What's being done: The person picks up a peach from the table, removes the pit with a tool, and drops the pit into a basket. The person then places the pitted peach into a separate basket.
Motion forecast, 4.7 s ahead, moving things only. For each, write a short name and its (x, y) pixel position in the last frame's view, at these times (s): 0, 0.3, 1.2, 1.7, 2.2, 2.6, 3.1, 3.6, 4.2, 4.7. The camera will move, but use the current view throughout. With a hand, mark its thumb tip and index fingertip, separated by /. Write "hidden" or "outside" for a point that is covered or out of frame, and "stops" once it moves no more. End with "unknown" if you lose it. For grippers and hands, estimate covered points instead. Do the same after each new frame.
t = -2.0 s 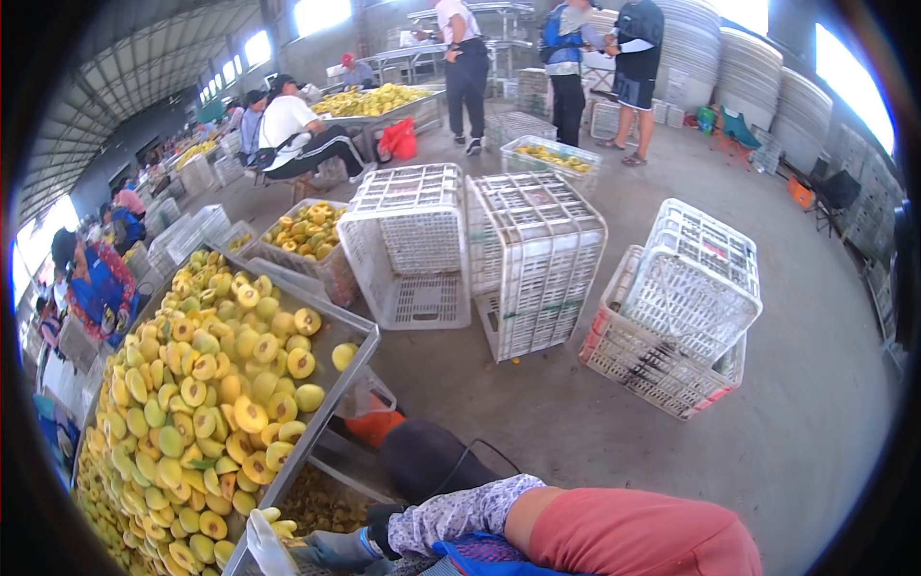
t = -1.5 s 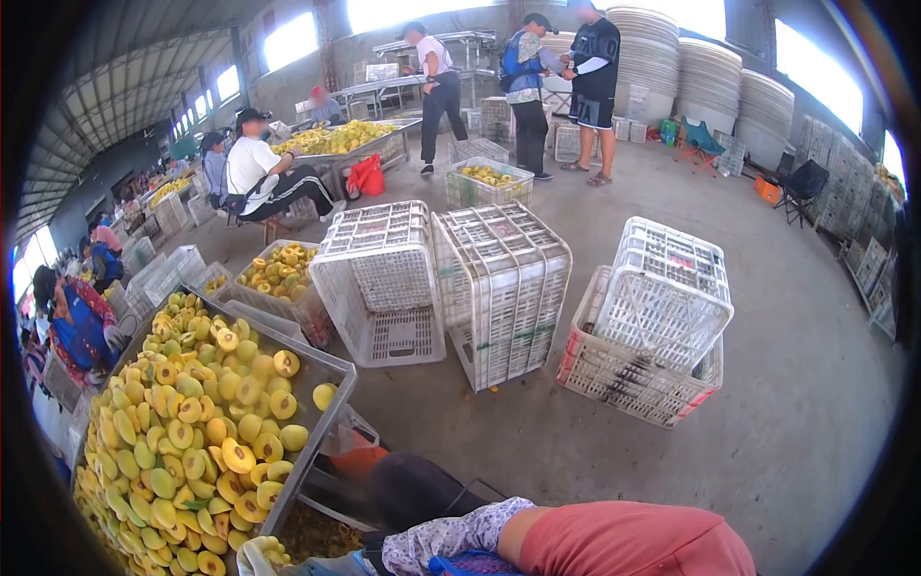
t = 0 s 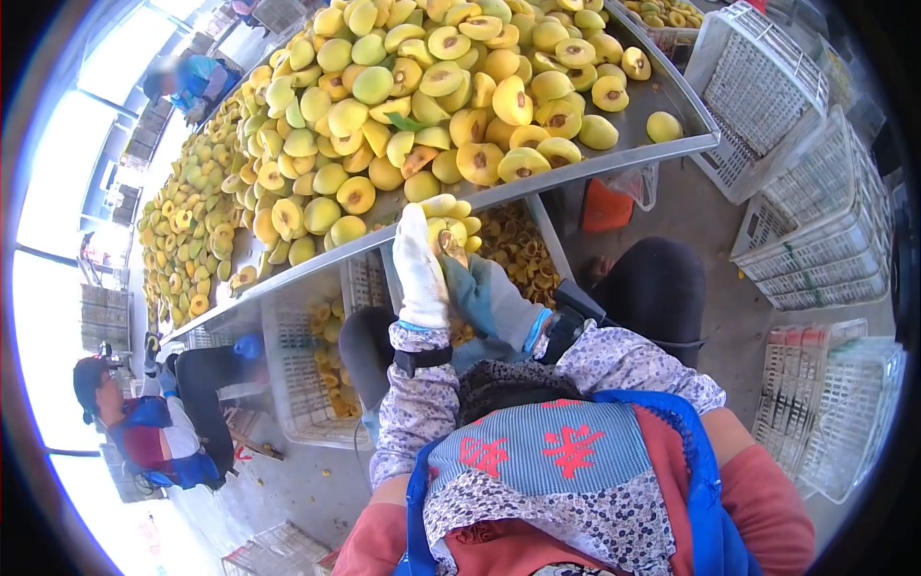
metal loop pitting tool: (453, 251) (451, 247) (440, 245) (445, 251) (450, 257) (454, 262) (454, 269) (434, 293) (474, 232) (470, 222)
yellow peach half: (448, 236) (441, 233) (440, 234) (451, 230) (451, 236) (459, 250) (451, 253) (395, 241) hidden hidden
yellow peach half: (355, 194) (355, 194) (355, 194) (355, 194) (355, 194) (355, 194) (355, 194) (355, 194) (355, 194) (340, 172)
left hand: (426, 209)/(446, 204) (435, 213)/(441, 201) (409, 209)/(437, 207) (423, 205)/(452, 205) (424, 208)/(456, 211) (427, 213)/(467, 226) (414, 215)/(455, 225) (362, 204)/(388, 205) (353, 184)/(329, 180) (368, 179)/(352, 168)
right hand: (443, 265)/(441, 274) (444, 260)/(445, 262) (452, 247)/(440, 288) (443, 257)/(434, 287) (451, 247)/(448, 295) (456, 261)/(458, 315) (449, 282)/(444, 300) (441, 306)/(441, 323) (471, 232)/(469, 270) (459, 229)/(459, 251)

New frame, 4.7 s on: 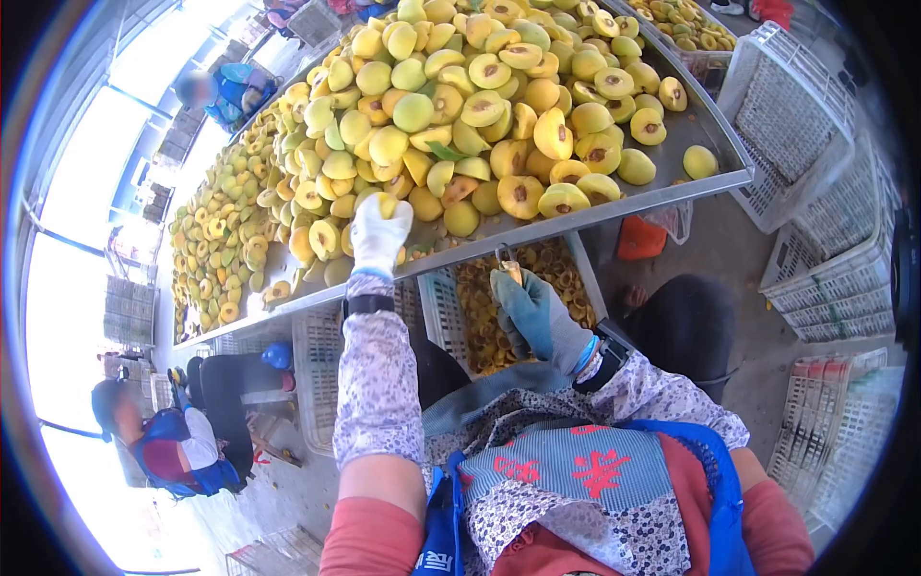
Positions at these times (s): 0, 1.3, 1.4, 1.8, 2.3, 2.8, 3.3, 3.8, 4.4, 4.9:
metal loop pitting tool: (509, 265) (485, 297) (485, 295) (487, 312) (485, 333) (502, 324) (483, 319) (495, 284) (490, 274) (487, 285)
yellow peach half: (380, 204) (476, 285) (473, 283) (481, 297) (345, 319) (407, 294) hidden hidden hidden hidden
yellow peach half: hidden (411, 240) (411, 240) (411, 240) (411, 240) (411, 240) (404, 235) (398, 231) (474, 263) (476, 276)
left hand: (407, 212)/(391, 200) (453, 248)/(486, 240) (453, 249)/(475, 237) (434, 242)/(472, 264) (298, 295)/(320, 291) (349, 269)/(379, 252) (374, 235)/(361, 231) (379, 227)/(389, 209) (473, 247)/(471, 229) (453, 248)/(476, 233)
right hand: (498, 273)/(497, 293) (481, 311)/(485, 314) (480, 313)/(478, 321) (484, 319)/(484, 351) (483, 345)/(493, 370) (498, 339)/(509, 329) (493, 342)/(498, 327) (497, 310)/(503, 302) (486, 296)/(488, 292) (482, 305)/(489, 301)

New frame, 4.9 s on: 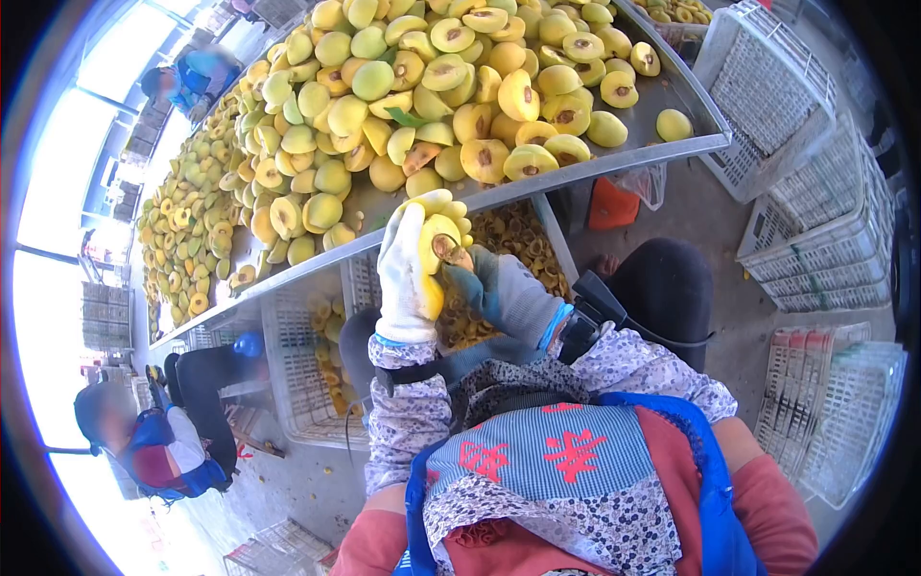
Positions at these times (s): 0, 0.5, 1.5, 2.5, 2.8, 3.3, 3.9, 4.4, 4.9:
metal loop pitting tool: (452, 252) (446, 269) (459, 263) (454, 225) (452, 236) (456, 250) (460, 250) (449, 265) (451, 278)
yellow peach half: (286, 217) (286, 217) (286, 217) (431, 223) (436, 229) (446, 237) (452, 235) (449, 246) (444, 253)
left hand: (414, 213)/(438, 197) (418, 222)/(443, 220) (271, 225)/(245, 235) (449, 218)/(424, 189) (456, 223)/(434, 193) (466, 229)/(438, 203) (435, 223)/(435, 203) (425, 215)/(450, 216) (401, 214)/(434, 217)
right hand: (447, 273)/(455, 269) (453, 279)/(449, 314) (455, 280)/(471, 279) (450, 247)/(457, 247) (451, 258)/(460, 253) (447, 266)/(440, 269) (453, 266)/(447, 273) (458, 278)/(450, 304) (448, 300)/(444, 317)

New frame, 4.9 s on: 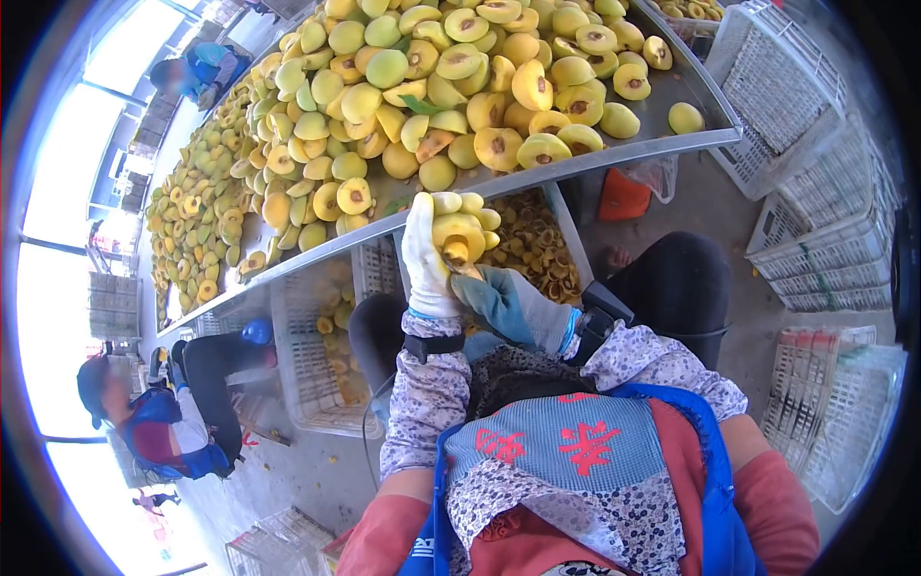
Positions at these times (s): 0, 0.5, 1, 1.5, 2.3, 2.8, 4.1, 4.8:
metal loop pitting tool: (463, 264) (475, 247) (471, 241) (456, 223) (455, 250) (466, 256) (462, 239) (463, 211)
yellow peach half: (458, 238) (293, 281) hidden hidden hidden hidden hidden hidden
yellow peach half: (354, 196) (354, 196) (356, 189) (436, 219) (446, 235) (463, 243) hidden hidden
yellow peach half: (328, 202) (328, 202) (328, 202) (328, 202) (328, 202) (328, 202) (307, 197) (425, 205)
left hand: (415, 198)/(448, 202) (256, 266)/(271, 250) (369, 193)/(343, 185) (430, 208)/(421, 189) (429, 214)/(438, 207) (435, 210)/(452, 212) (342, 200)/(319, 191) (409, 215)/(404, 185)
right hand: (460, 285)/(456, 302) (475, 251)/(476, 286) (466, 248)/(467, 276) (453, 244)/(460, 243) (448, 266)/(453, 275) (463, 288)/(466, 273) (462, 244)/(461, 282) (457, 231)/(458, 237)

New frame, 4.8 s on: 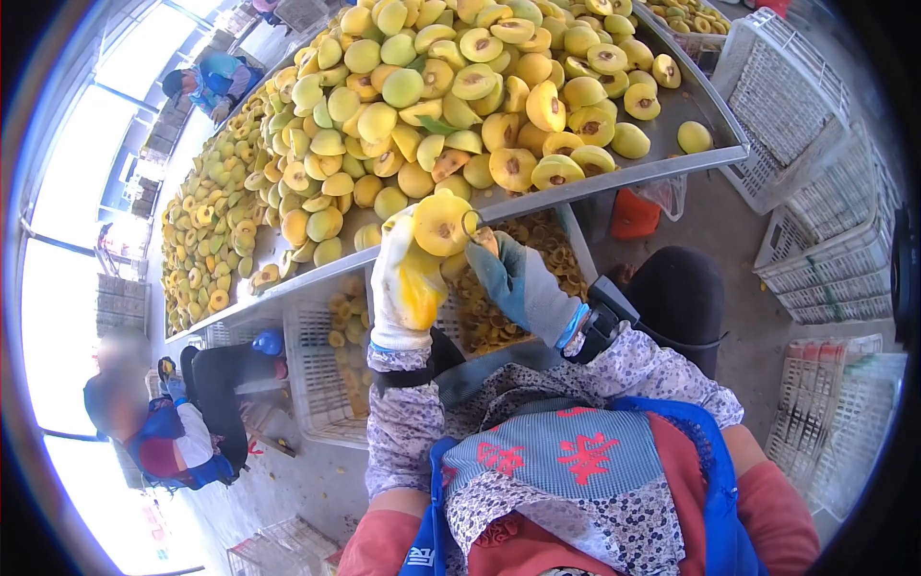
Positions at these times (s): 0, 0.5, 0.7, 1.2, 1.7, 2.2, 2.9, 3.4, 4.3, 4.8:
metal loop pitting tool: (479, 232) (479, 250) (483, 251) (487, 253) hidden hidden hidden hidden hidden (478, 295)
yellow peach half: (442, 225) (461, 238) (463, 244) (476, 245) (481, 259) (486, 257) (491, 272) (492, 266) (499, 275) (478, 275)
left hand: (427, 235)/(422, 206) (469, 234)/(447, 206) (462, 232)/(447, 209) (448, 226)/(469, 209) (460, 226)/(483, 232) (463, 230)/(487, 231) (470, 233)/(494, 240) (471, 232)/(496, 238) (478, 236)/(507, 251) (441, 240)/(480, 247)
right hand: (474, 252)/(473, 257) (475, 266)/(474, 273) (477, 267)/(472, 273) (487, 258)/(468, 288) (482, 282)/(481, 330) (489, 279)/(485, 330) (487, 290)/(481, 331) (487, 282)/(489, 328) (492, 293)/(506, 336) (472, 311)/(467, 329)

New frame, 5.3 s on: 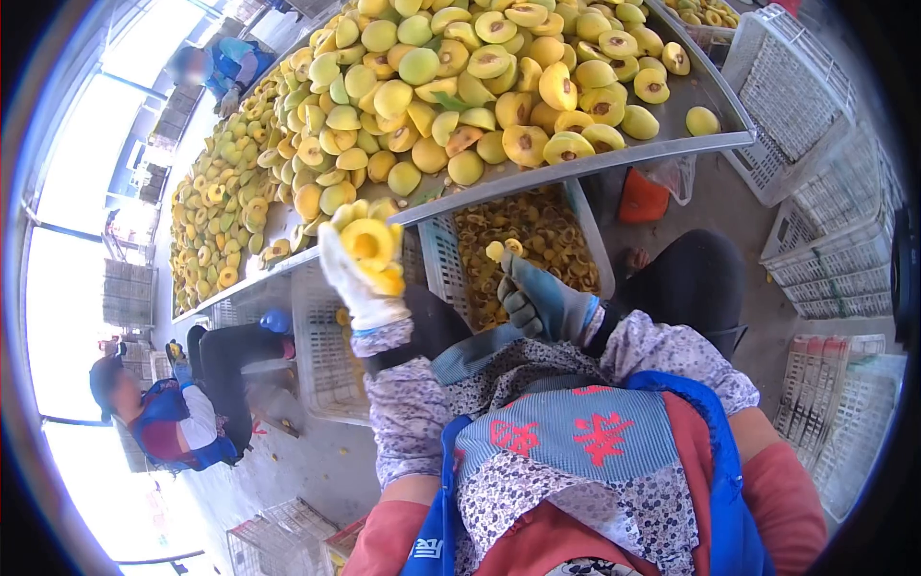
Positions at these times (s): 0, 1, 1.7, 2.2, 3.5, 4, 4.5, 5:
metal loop pitting tool: (509, 252) (505, 217) (506, 213) (502, 212) (495, 231) (495, 232) (487, 267) (512, 235)
greenish-yellow peach half: (404, 179) (404, 179) (397, 174) (392, 170) (488, 211) (490, 216) (450, 223) hidden
left hand: (336, 223)/(343, 211) (495, 219)/(488, 210) (447, 170)/(440, 159) (412, 177)/(386, 158) (457, 195)/(485, 184) (463, 186)/(493, 181) (412, 197)/(440, 188) (432, 173)/(413, 148)
right hand: (498, 256)/(506, 291) (502, 224)/(499, 257) (509, 219)/(510, 260) (501, 219)/(495, 262) (495, 254)/(496, 243) (492, 260)/(486, 254) (484, 276)/(496, 309) (505, 240)/(505, 271)

